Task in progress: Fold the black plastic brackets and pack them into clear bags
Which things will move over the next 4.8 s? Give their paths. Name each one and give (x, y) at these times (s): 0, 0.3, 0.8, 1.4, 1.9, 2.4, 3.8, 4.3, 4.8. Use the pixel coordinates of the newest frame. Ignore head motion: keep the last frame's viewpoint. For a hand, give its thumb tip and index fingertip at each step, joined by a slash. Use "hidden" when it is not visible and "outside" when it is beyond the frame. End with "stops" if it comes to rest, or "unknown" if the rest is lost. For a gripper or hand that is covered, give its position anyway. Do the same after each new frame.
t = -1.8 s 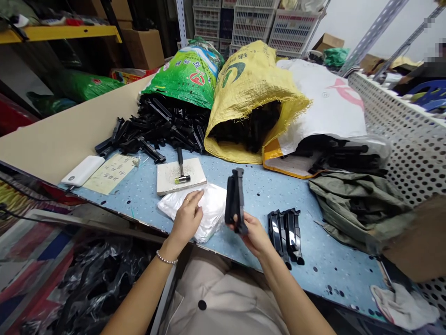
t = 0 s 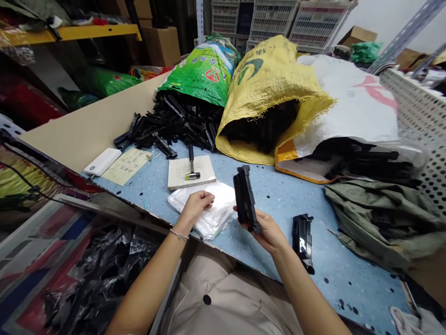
black plastic bracket: (246, 198) (251, 195) (233, 191) (236, 208) (206, 215) hidden hidden hidden hidden
black plastic bracket: (303, 242) (303, 242) (303, 242) (303, 242) (303, 242) (296, 243) (243, 238) (192, 264) hidden
clear plastic bag: hidden hidden hidden hidden (207, 210) (144, 254) hidden hidden hidden
left hand: (217, 197)/(215, 201) (223, 205)/(219, 207) (221, 201)/(216, 203) (202, 199)/(211, 184) (210, 250)/(221, 234) (141, 270)/(141, 275) (204, 210)/(213, 194) (185, 277)/(207, 259) unknown
right hand: (249, 212)/(242, 211) (252, 208)/(245, 206) (232, 206)/(229, 205) (235, 224)/(235, 227) (222, 238)/(217, 228) (312, 235)/(299, 230) (241, 241)/(237, 249) (212, 267)/(205, 252) (232, 232)/(229, 229)

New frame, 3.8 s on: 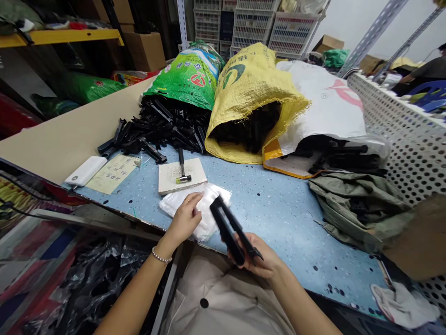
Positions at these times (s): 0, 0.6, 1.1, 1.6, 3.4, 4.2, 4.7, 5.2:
black plastic bracket: (232, 232) (185, 255) hidden hidden hidden hidden hidden hidden
black plastic bracket: hidden hidden hidden hidden hidden hidden (286, 205) (283, 225)
left hand: (196, 212)/(204, 195) (180, 279)/(201, 260) unknown
right hand: (234, 238)/(230, 246) (206, 267)/(199, 253) (225, 231)/(222, 228) (279, 123)/(293, 109) (258, 127)/(261, 123) (274, 167)/(271, 167) (282, 199)/(275, 201) (282, 215)/(277, 217)

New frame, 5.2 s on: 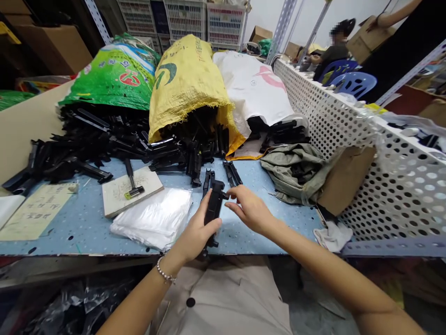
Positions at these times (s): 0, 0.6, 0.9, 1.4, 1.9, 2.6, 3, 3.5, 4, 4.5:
black plastic bracket: (213, 212) (211, 214) (213, 211) (231, 214) (250, 230) stops
black plastic bracket: (233, 174) (233, 174) (233, 174) (231, 175) (218, 197) (225, 203) (236, 227) stops
black plastic bracket: (208, 181) (208, 181) (208, 181) (208, 181) (208, 181) (208, 181) (207, 183) (203, 201) (199, 198) (224, 219)
black plastic bracket: (194, 166) (194, 166) (194, 166) (194, 166) (194, 166) (194, 166) (194, 166) (194, 166) (194, 166) (188, 175)
left hand: (219, 219)/(211, 192) (218, 219)/(211, 194) (220, 211)/(211, 189) (232, 211)/(231, 212) (223, 186)/(215, 177) (226, 193)/(226, 189) (221, 203)/(222, 198) (213, 201)/(209, 187) (204, 193)/(211, 197) (224, 212)/(222, 218)
right hand: (228, 200)/(228, 203) (224, 201)/(227, 202) (227, 188)/(226, 203) (235, 183)/(235, 190) (235, 188)/(233, 191) (233, 212)/(235, 217) (204, 182)/(209, 175) (217, 184)/(218, 185) (212, 228)/(218, 222) (188, 167)/(199, 165)

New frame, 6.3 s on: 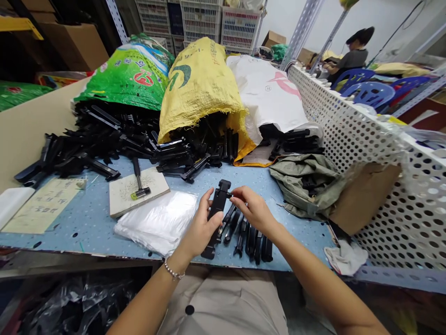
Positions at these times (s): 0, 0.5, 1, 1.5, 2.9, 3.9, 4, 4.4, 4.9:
black plastic bracket: (217, 216) (218, 219) (203, 234) (200, 245) (196, 245) (197, 245) (197, 246) (193, 249) (196, 227)
left hand: (221, 213)/(212, 190) (221, 222)/(215, 194) (220, 236)/(218, 202) (222, 244)/(222, 206) (214, 228)/(211, 200) (208, 216)/(206, 197) (209, 217)/(208, 198) (208, 215)/(206, 195) (205, 208)/(198, 189)
right hand: (232, 200)/(232, 198) (233, 195)/(239, 214) (233, 216)/(240, 221) (239, 217)/(242, 232) (230, 210)/(229, 215) (222, 208)/(222, 204) (222, 211)/(223, 207) (219, 205)/(222, 205) (208, 243)/(212, 248)

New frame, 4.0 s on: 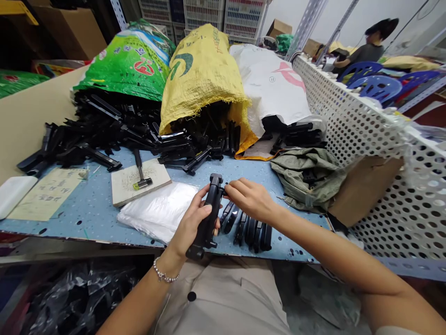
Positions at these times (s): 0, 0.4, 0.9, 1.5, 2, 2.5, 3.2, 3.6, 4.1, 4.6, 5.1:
black plastic bracket: (208, 214) hidden (205, 200) (234, 206) (196, 214) stops
black plastic bracket: hidden hidden hidden hidden hidden (219, 188) (196, 206) (206, 211) (207, 213) (210, 198) (206, 196)
left hand: (212, 204)/(210, 187) (211, 203)/(209, 184) (208, 196)/(201, 179) (224, 209)/(220, 192) (217, 214)/(215, 197) (214, 181)/(220, 176) (201, 190)/(203, 188) (209, 197)/(211, 198) (205, 199)/(207, 201) (182, 209)/(184, 210) (177, 203)/(175, 208)
right hand: (224, 200)/(225, 197) (221, 194)/(224, 195) (210, 231)/(214, 236) (255, 216)/(256, 198) (217, 147)/(213, 140) (233, 206)/(233, 199) (210, 210)/(209, 215) (212, 228)/(218, 228) (224, 227)/(224, 211) (213, 221)/(213, 215) (210, 215)/(209, 209)

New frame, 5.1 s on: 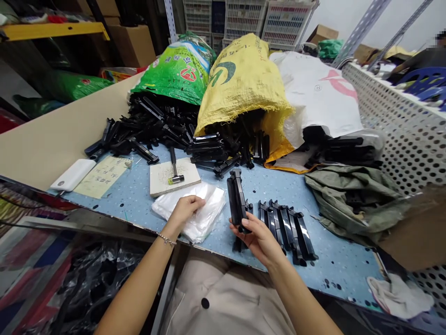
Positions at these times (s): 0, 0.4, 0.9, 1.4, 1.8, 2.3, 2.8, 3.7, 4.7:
black plastic bracket: (241, 238) (241, 238) (241, 238) (241, 238) (241, 238) (241, 238) (244, 226) (210, 203) (208, 222)
black plastic bracket: (238, 201) (221, 190) (222, 188) (211, 224) (215, 225) (195, 219) hidden hidden hidden
clear plastic bag: hidden hidden hidden hidden hidden (197, 216) (126, 270) hidden hidden
left hand: (206, 203)/(203, 208) (207, 205)/(203, 209) (197, 207)/(204, 205) (190, 206)/(201, 188) (186, 206)/(199, 188) (195, 265)/(210, 243) (125, 272)/(126, 277) (200, 208)/(195, 209) (192, 242)/(204, 218)
right hand: (241, 221)/(239, 215) (225, 210)/(222, 206) (224, 201)/(222, 202) (223, 233)/(216, 244) (229, 238)/(228, 250) (203, 262)/(201, 242) (247, 235)/(250, 216) (212, 214)/(209, 212) (213, 228)/(210, 231)

